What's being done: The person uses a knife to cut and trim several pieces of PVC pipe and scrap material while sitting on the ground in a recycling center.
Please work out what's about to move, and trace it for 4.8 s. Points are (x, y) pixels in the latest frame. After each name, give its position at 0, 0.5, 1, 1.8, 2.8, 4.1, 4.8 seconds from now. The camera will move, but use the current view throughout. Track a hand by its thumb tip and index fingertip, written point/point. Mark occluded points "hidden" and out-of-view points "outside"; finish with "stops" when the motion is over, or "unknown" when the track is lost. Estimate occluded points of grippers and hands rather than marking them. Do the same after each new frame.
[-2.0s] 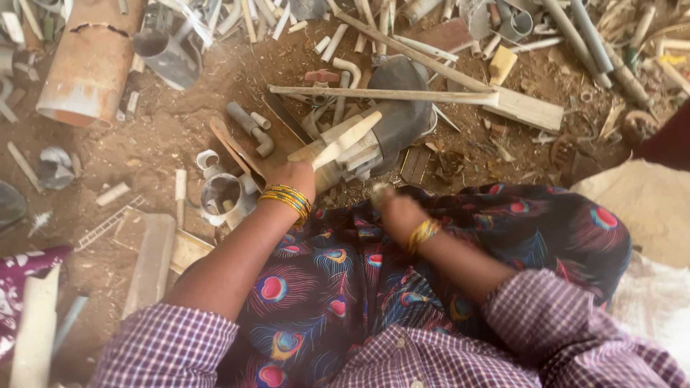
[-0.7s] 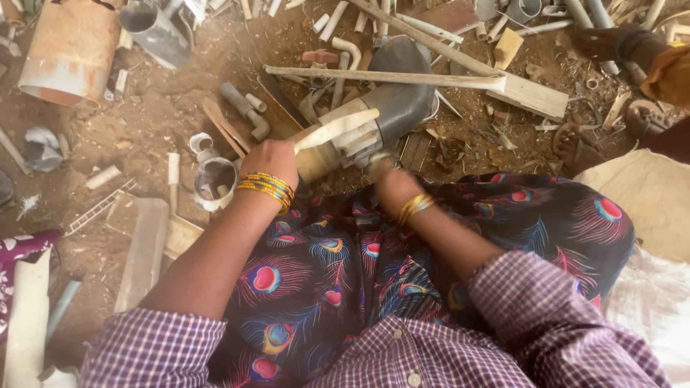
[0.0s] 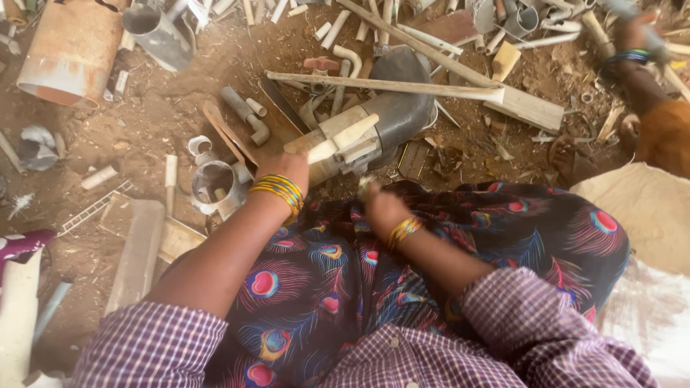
knife with wrapped handle: (363, 180) (385, 159) (351, 170) (383, 142) (342, 172) (385, 159) (380, 154)
left hand: (295, 168)/(297, 163) (298, 168)/(298, 167) (297, 172)/(301, 158) (315, 164)/(318, 174) (315, 168)/(313, 179) (317, 165)/(321, 179) (325, 178)/(311, 163)

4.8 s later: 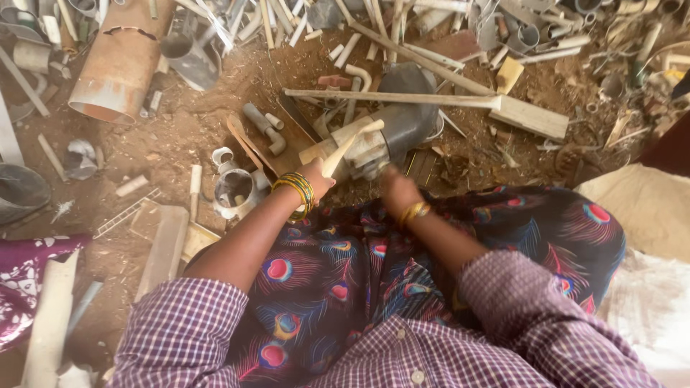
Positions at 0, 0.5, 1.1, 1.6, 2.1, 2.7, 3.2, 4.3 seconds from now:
cream PVC pipe piece: (334, 158) (340, 161) (337, 166) (338, 175) (332, 166) stops
knife with wrapped handle: (384, 164) (388, 151) (382, 167) (389, 169) (391, 169) (387, 161) (375, 188) (389, 166)
left hand: (333, 184)/(321, 171) (335, 186)/(322, 175) (343, 188)/(329, 188) (339, 183)/(329, 199) (330, 178)/(316, 190) (325, 176)/(310, 187) (311, 188)/(309, 184) (311, 176)/(310, 176)
right hand: (387, 184)/(390, 183) (384, 179)/(387, 177) (386, 187)/(387, 182) (392, 188)/(396, 181) (388, 191)/(395, 177) (383, 189)/(388, 188) (376, 207)/(376, 205) (384, 196)/(388, 194)

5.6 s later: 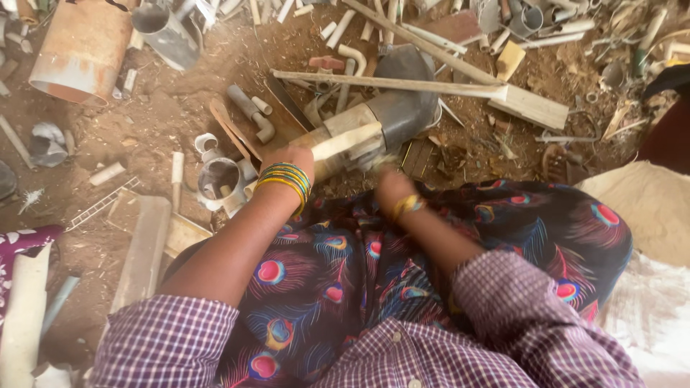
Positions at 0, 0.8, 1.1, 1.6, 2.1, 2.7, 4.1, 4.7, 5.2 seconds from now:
cream PVC pipe piece: (328, 148) (329, 151) (330, 153) (332, 157) (334, 157) (335, 160) (322, 151) stops
knife with wrapped handle: (383, 158) (377, 160) (362, 148) (368, 170) (355, 180) (355, 182) (389, 159) (337, 164) (340, 164)
left hand: (299, 164)/(300, 160) (300, 169)/(301, 163) (302, 167)/(301, 160) (307, 176)/(307, 173) (311, 177)/(311, 175) (312, 178)/(313, 173) (310, 161)/(305, 157) (310, 162)/(306, 156) (309, 160)/(304, 152)
right hand: (378, 180)/(381, 173) (374, 178)/(376, 176) (366, 193)/(369, 192) (366, 193)/(368, 192) (368, 191)/(370, 191) (366, 203)/(366, 194) (377, 179)/(383, 180) (350, 192)/(354, 184) (350, 200)/(355, 186)

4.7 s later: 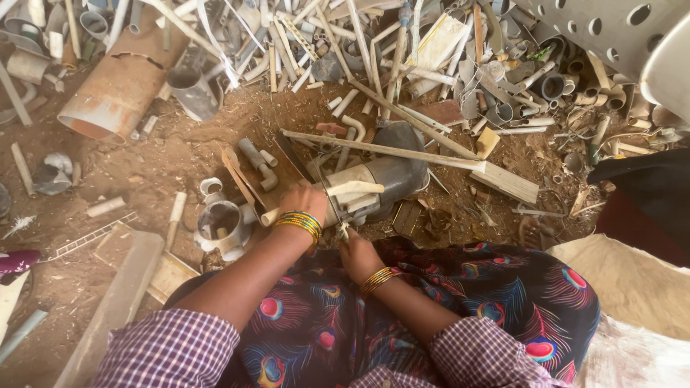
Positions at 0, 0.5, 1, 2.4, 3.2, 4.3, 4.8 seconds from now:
knife with wrapped handle: (335, 209) (339, 209) (362, 198) (370, 205) (383, 193) (346, 204) (366, 215)
left hand: (313, 204)/(310, 198) (313, 201)/(309, 194) (316, 201)/(317, 195) (322, 197)/(322, 195) stops
right hand: (345, 236)/(348, 229) (344, 242)/(349, 230) (362, 222)/(368, 210) (364, 223)/(366, 220) (373, 219)/(379, 220) (358, 233)/(360, 234) (359, 232)/(365, 229)

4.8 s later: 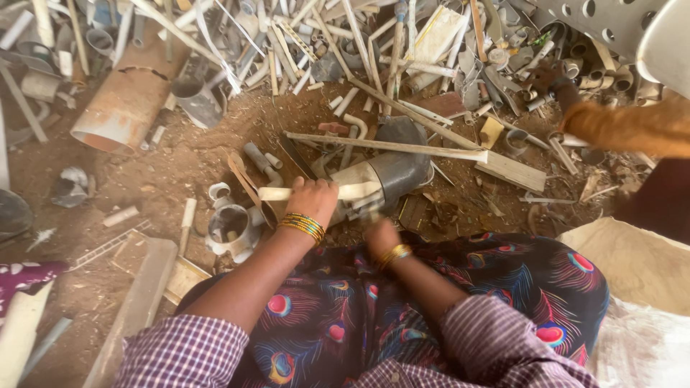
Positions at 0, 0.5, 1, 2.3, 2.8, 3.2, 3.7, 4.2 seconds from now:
cream PVC pipe piece: (321, 193) (339, 172) (347, 178) (341, 174) (345, 173) (334, 168) (329, 163) (320, 164)
knife with wrapped handle: (370, 211) (384, 174) (378, 171) (371, 197) (357, 204) (367, 211) (365, 211) (353, 206)
left hand: (328, 192)/(329, 192) (365, 183)/(373, 168) (349, 169)/(341, 158) (347, 170)/(345, 155) (350, 171)/(348, 150) (334, 161)/(334, 141) (330, 153)/(320, 139) (327, 159)/(320, 145)
right hand: (364, 228)/(369, 225) (366, 204)/(373, 193) (362, 199)/(371, 194) (365, 224)/(367, 225) (366, 228)/(363, 225) (368, 229)/(370, 229) (364, 230)/(371, 234) (361, 231)/(365, 231)

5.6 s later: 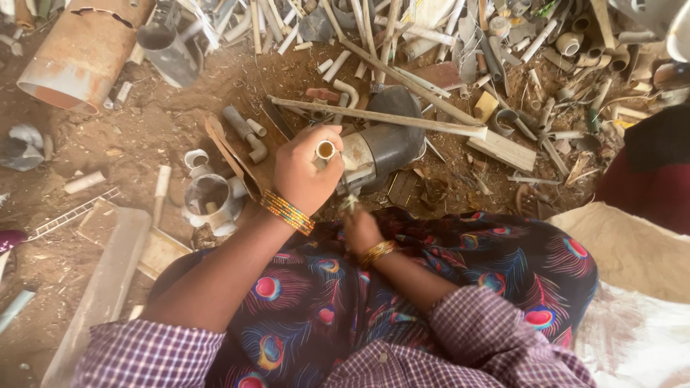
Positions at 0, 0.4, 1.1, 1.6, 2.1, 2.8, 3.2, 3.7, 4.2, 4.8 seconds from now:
cream PVC pipe piece: (328, 157) (322, 147) (320, 143) (311, 142) (323, 148) (316, 147) (320, 145) (312, 141) (322, 140) (330, 140)
knife with wrapped handle: (348, 194) (353, 170) (356, 177) (342, 178) (356, 185) (344, 174) (345, 174) (328, 174) (346, 186) (335, 173)
left hand: (333, 148)/(333, 143) (321, 153)/(325, 154) (320, 153)/(325, 156) (312, 133)/(314, 130) (330, 141)/(328, 138) (326, 135)/(321, 137) (327, 130)/(323, 126) (323, 130)/(317, 130) (318, 128)/(303, 122) (326, 138)/(319, 120)
right hand: (345, 208)/(349, 208) (351, 198)/(351, 202) (345, 208)/(343, 218) (345, 204)/(348, 209) (346, 205)/(351, 210) (333, 210)/(330, 224) (336, 208)/(334, 219) (328, 205)/(324, 212) (348, 206)/(348, 207) (337, 207)/(332, 211)

